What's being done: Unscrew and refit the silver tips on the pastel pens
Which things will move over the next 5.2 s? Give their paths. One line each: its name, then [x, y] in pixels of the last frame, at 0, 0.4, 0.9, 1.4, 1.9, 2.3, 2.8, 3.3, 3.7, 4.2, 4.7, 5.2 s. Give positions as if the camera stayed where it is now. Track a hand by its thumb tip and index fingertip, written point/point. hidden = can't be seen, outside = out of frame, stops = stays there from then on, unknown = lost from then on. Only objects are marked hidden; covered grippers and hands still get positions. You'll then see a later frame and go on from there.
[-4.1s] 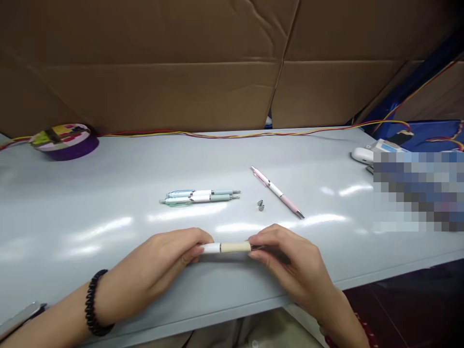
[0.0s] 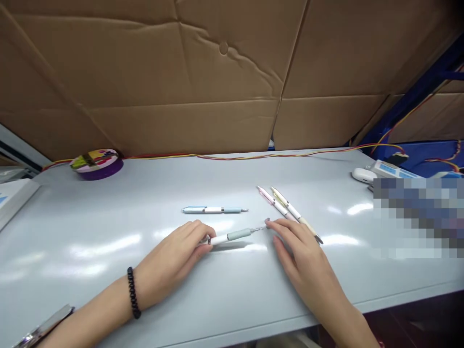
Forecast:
green and white pen: [220, 239] [220, 245] [227, 249] [229, 251] [228, 252] [226, 262] [232, 265] [234, 258] [234, 257] [232, 278] [233, 278] [233, 293]
silver pen tip: [268, 226] [268, 229] [292, 248] [281, 248] [272, 249] [271, 262] [274, 259] [270, 251] [268, 253] [272, 283] [274, 277] [277, 279]
left hand: [207, 242]/[214, 243] [210, 246]/[218, 252] [213, 250]/[223, 250] [216, 252]/[224, 251] [216, 253]/[225, 249] [214, 252]/[224, 268] [220, 257]/[230, 278] [224, 251]/[228, 271] [226, 248]/[226, 269] [224, 263]/[227, 284] [226, 265]/[227, 286] [211, 246]/[236, 313]
right hand: [276, 239]/[266, 226] [274, 241]/[265, 231] [293, 250]/[296, 242] [287, 253]/[286, 246] [282, 254]/[277, 248] [278, 263]/[271, 259] [274, 261]/[264, 243] [268, 251]/[261, 253] [272, 254]/[267, 261] [261, 285]/[257, 276] [271, 273]/[272, 275] [274, 271]/[296, 298]

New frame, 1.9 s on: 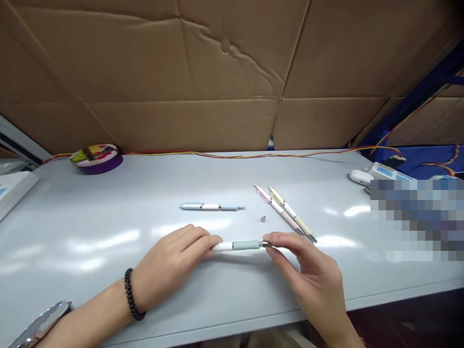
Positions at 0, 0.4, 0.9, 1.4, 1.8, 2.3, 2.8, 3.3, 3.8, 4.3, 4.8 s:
green and white pen: [224, 246] [220, 257] [225, 260] [227, 254] [227, 255] [220, 277] [222, 280] [219, 295] [218, 306] [237, 325] [238, 319]
silver pen tip: [266, 245] [265, 256] [268, 253] [265, 246] [263, 248] [267, 276] [268, 271] [271, 273] [276, 267] [250, 253] [251, 253]
left hand: [212, 248]/[221, 244] [210, 246]/[220, 263] [215, 252]/[225, 271] [220, 246]/[223, 265] [222, 242]/[221, 263] [219, 257]/[222, 277] [221, 259]/[222, 279] [207, 240]/[229, 304] outside/[247, 273] outside outside/[238, 338]
right hand: [276, 250]/[271, 244] [271, 259]/[265, 255] [268, 256]/[259, 239] [263, 247]/[256, 250] [266, 250]/[262, 257] [255, 280]/[252, 271] [265, 269]/[266, 270] [268, 266]/[288, 292] [243, 281]/[238, 275] [229, 285]/[250, 313] [229, 282]/[249, 309]

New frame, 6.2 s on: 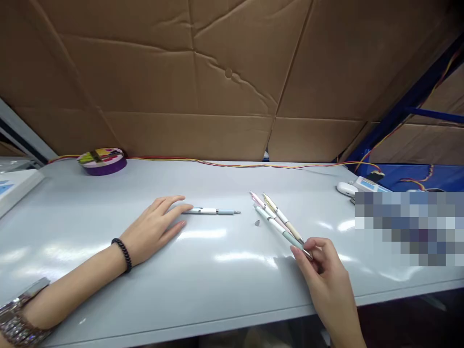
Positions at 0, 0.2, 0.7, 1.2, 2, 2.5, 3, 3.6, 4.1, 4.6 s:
green and white pen: [278, 227] [273, 215] [268, 218] stops
blue and white pen: [208, 211] [207, 213] [205, 218] [206, 232] [209, 258] [211, 275] [212, 275] [213, 280] [214, 284] [215, 279]
silver pen tip: [308, 255] [301, 252] [286, 245] stops
silver pen tip: [257, 223] [257, 223] [257, 223] [258, 223] [265, 234] [263, 242] [260, 306] [262, 282] [261, 281] [260, 272]
left hand: [185, 221]/[193, 209] [185, 223]/[190, 213] [184, 219]/[184, 222] [185, 232]/[182, 237] [191, 239]/[184, 252] [203, 272]/[197, 259] [201, 272]/[194, 264] [204, 281]/[193, 290] [207, 277]/[189, 297] [207, 270]/[190, 292]
right hand: [295, 247]/[302, 253] [290, 248]/[287, 237] [280, 243]/[280, 222] [266, 231]/[257, 223] [274, 235]/[266, 233] [269, 248]/[262, 244] [261, 308]/[256, 307] [265, 284]/[259, 282] [258, 277]/[262, 295] [255, 270]/[253, 282]

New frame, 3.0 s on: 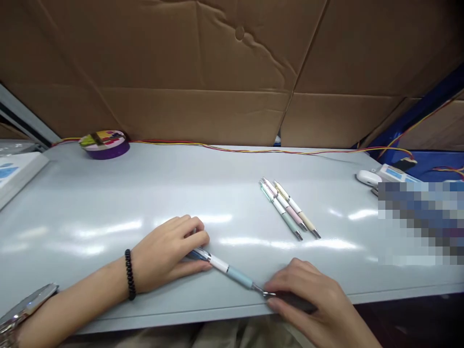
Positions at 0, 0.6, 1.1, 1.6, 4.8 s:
blue and white pen: [219, 264] [222, 272] [223, 276] [223, 269] [292, 256]
silver pen tip: [269, 295] [273, 274] [271, 272] [269, 263] hidden
left hand: [208, 260]/[200, 252] [212, 272]/[200, 279] [214, 267]/[196, 286] [214, 261]/[197, 281] [236, 322]/[252, 278]
right hand: [272, 299]/[265, 298] [278, 278]/[273, 278] [270, 271]/[273, 288] [266, 262]/[263, 274] [328, 240]/[311, 241]

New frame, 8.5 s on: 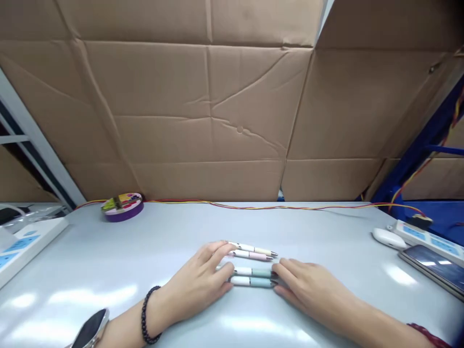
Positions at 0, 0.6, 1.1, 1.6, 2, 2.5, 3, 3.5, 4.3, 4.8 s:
blue and white pen: [241, 281] [236, 330] [246, 313] [241, 309] [235, 283] [237, 290] [237, 288] [244, 282] [245, 279] [246, 283]
silver pen tip: [274, 284] hidden hidden [268, 312] [269, 301] [271, 289] [269, 285] [268, 282] [272, 277] [285, 249]
left hand: [227, 277]/[229, 276] [244, 327]/[242, 320] [244, 323]/[250, 315] [235, 309]/[243, 312] [253, 293]/[260, 298] [254, 293]/[246, 288] [244, 288]/[245, 289] [250, 287]/[242, 289] [239, 288]/[266, 276] [234, 286]/[260, 276]
right hand: [274, 277]/[280, 281] [280, 330]/outside [266, 314]/[280, 330] [267, 296]/[267, 308] [267, 281]/[272, 297] [271, 278]/[264, 277] [268, 287]/[262, 278] [268, 283]/[266, 279] [273, 275]/[274, 280] [287, 254]/[285, 256]

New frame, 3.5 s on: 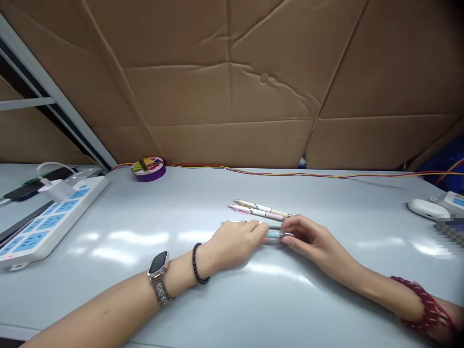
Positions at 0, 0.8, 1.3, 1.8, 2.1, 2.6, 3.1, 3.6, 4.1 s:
green and white pen: [255, 224] [255, 224] [255, 224] [255, 224] [255, 224] [255, 224] [255, 223] [276, 223] [270, 285]
silver pen tip: [286, 226] [286, 226] [286, 226] [286, 226] [286, 226] [286, 226] [287, 225] [335, 217] [308, 268]
silver pen tip: [283, 235] [288, 231] [303, 210] [302, 214] [303, 216] [299, 217] [304, 216] [310, 215] [318, 214]
left hand: [265, 238]/[257, 239] [256, 237]/[282, 231] [251, 236]/[276, 230] [262, 238]/[264, 239] [264, 238]/[264, 238] [263, 232]/[263, 221] [264, 237]/[268, 224] [272, 250]/[287, 240] [287, 286]/[293, 266]
right hand: [284, 235]/[282, 232] [290, 228]/[290, 233] [306, 214]/[302, 215] [308, 220]/[299, 216] [309, 218]/[302, 221] [308, 219]/[297, 217] [283, 229]/[283, 225] [337, 207]/[339, 236] [313, 275]/[308, 276]

